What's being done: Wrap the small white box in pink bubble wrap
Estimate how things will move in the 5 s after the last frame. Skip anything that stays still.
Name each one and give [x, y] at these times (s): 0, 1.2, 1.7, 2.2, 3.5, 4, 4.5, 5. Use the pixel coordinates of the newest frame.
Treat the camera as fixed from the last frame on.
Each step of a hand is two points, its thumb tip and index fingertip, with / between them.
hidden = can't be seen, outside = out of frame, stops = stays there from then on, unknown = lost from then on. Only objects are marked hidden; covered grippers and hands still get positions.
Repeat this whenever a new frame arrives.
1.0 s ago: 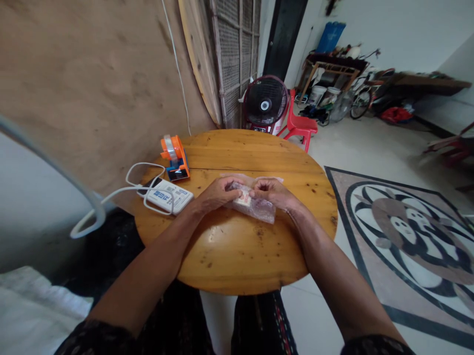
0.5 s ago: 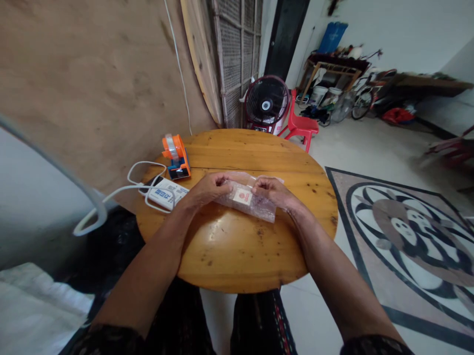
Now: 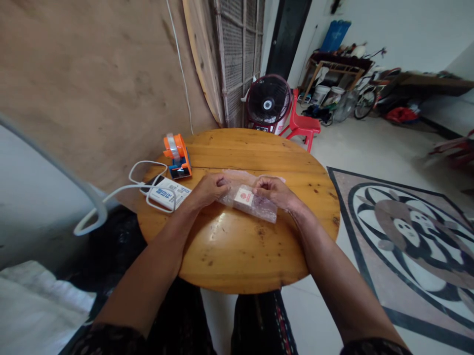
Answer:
pink bubble wrap: [250, 197] [249, 199] [252, 196] [256, 197] [259, 198] stops
left hand: [228, 188]/[230, 186] [236, 191]/[226, 186] [243, 187]/[237, 189] [246, 195]/[249, 197] [248, 199]/[250, 198] [247, 200]/[250, 196] [247, 200]/[250, 195] [248, 200]/[263, 185]
right hand: [251, 191]/[259, 193] [255, 193]/[248, 195] [255, 193]/[246, 196] unknown

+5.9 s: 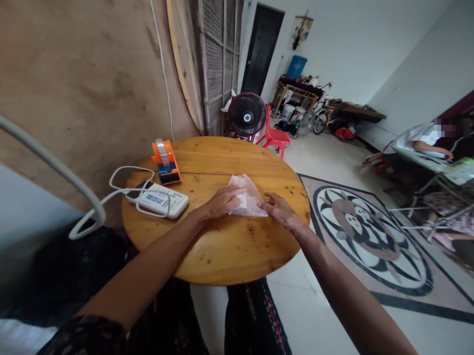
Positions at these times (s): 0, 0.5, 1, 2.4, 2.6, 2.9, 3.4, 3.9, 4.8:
pink bubble wrap: [247, 197] [246, 196] [237, 196] [236, 195] [236, 193] [236, 193] [237, 192] stops
right hand: [257, 203]/[262, 195] [256, 200]/[256, 194] [242, 195]/[241, 189] [247, 207]/[235, 190] [246, 203]/[241, 187] [241, 181]/[241, 170] [248, 176]/[241, 167] [241, 176]/[239, 171] [239, 174]/[240, 174]

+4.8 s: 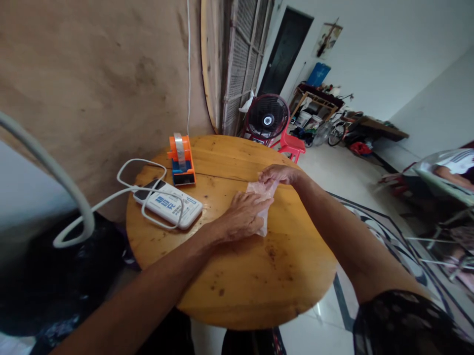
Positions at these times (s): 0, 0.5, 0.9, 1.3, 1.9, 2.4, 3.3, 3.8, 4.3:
small white box with red print: [261, 223] [260, 221] [259, 218] [259, 218] [257, 217] [256, 214] [253, 215] stops
pink bubble wrap: [261, 203] [259, 202] [258, 203] [258, 203] [258, 202] [258, 205] [254, 213] stops
left hand: [260, 218]/[272, 201] [262, 220]/[264, 211] [262, 219]/[260, 211] [261, 220]/[261, 208] [260, 218]/[256, 205] [259, 216]/[248, 193] [255, 212]/[255, 203] [249, 215]/[254, 198] [242, 224]/[254, 198]
right hand: [259, 183]/[261, 183] [258, 181]/[260, 183] [259, 184]/[260, 183] [259, 176]/[264, 178] [260, 176]/[265, 179] [267, 184]/[271, 190] [267, 212]/[265, 216] [265, 215]/[262, 218] [258, 223]/[255, 226]

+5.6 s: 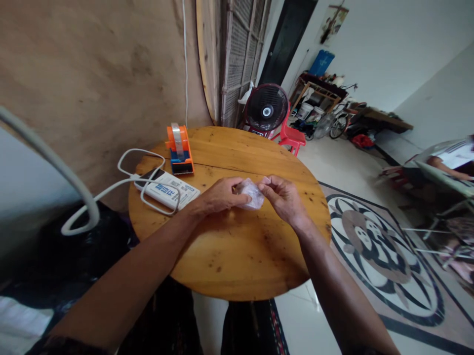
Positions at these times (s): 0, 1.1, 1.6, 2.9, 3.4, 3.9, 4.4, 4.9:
small white box with red print: [251, 197] [246, 198] [248, 199] [246, 200] [245, 198] [242, 195] [239, 192] [249, 190]
pink bubble wrap: [251, 194] [246, 195] [249, 197] [246, 197] [245, 196] [242, 193] [239, 190] [250, 186]
left hand: [250, 199]/[248, 195] [252, 197]/[245, 194] [252, 198]/[248, 194] [250, 196]/[246, 194] [248, 195]/[245, 194] [246, 189]/[243, 192] [242, 186]/[241, 189] [247, 186]/[250, 180]
right hand: [258, 186]/[259, 193] [254, 186]/[249, 190] [256, 187]/[249, 193] [252, 191]/[248, 193] [254, 193]/[246, 194] [249, 194]/[244, 190] [248, 194]/[244, 181] [263, 189]/[267, 167]

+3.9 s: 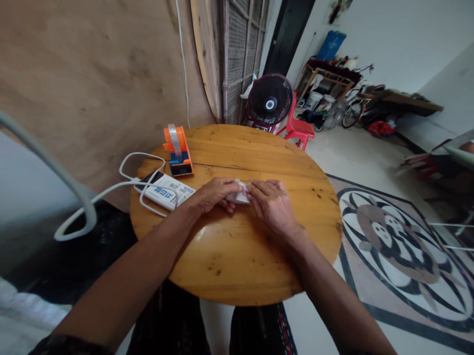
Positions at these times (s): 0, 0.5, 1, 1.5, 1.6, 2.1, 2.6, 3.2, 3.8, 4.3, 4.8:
small white box with red print: [241, 195] [239, 192] [248, 190] [250, 189] [249, 189] [249, 189] [248, 195] [250, 197] [247, 200] stops
pink bubble wrap: [241, 193] [239, 190] [249, 185] [250, 185] [249, 185] [248, 188] [246, 197] stops
left hand: [245, 189]/[244, 192] [242, 185]/[241, 188] [245, 186]/[249, 179] [246, 187]/[250, 177] [246, 187]/[250, 178] [247, 185]/[248, 186] [242, 188]/[241, 182] [246, 189]/[249, 185] [244, 186]/[246, 189] [247, 188]/[248, 192] [244, 193]/[248, 194]
right hand: [248, 194]/[244, 189] [248, 193]/[244, 180] [262, 189]/[266, 164] [253, 194]/[257, 176] [253, 194]/[255, 179] [246, 202]/[252, 173] [247, 204]/[248, 191] [248, 207]/[247, 189] [243, 209]/[242, 196] [241, 207]/[244, 200] [243, 208]/[245, 202]

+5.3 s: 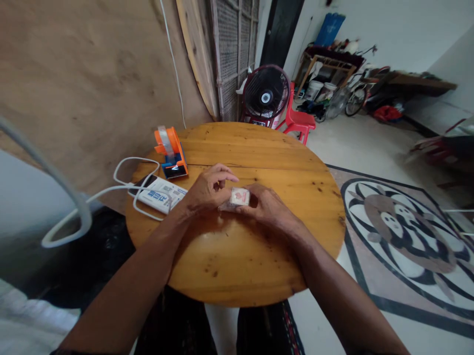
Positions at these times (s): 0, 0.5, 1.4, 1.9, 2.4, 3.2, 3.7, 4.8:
small white box with red print: [239, 198] [242, 198] [244, 195] [246, 196] [247, 191] [246, 195] stops
pink bubble wrap: [237, 199] [240, 198] [244, 196] [246, 197] [246, 193] [245, 197] stops
left hand: [227, 190]/[239, 184] [236, 198]/[244, 193] [241, 206]/[241, 178] [239, 211]/[238, 178] [240, 202]/[239, 172] [236, 205]/[236, 202] stops
right hand: [238, 208]/[239, 197] [239, 208]/[239, 200] [246, 207]/[245, 187] [249, 211]/[249, 182] [250, 202]/[249, 179] [254, 204]/[250, 193] stops

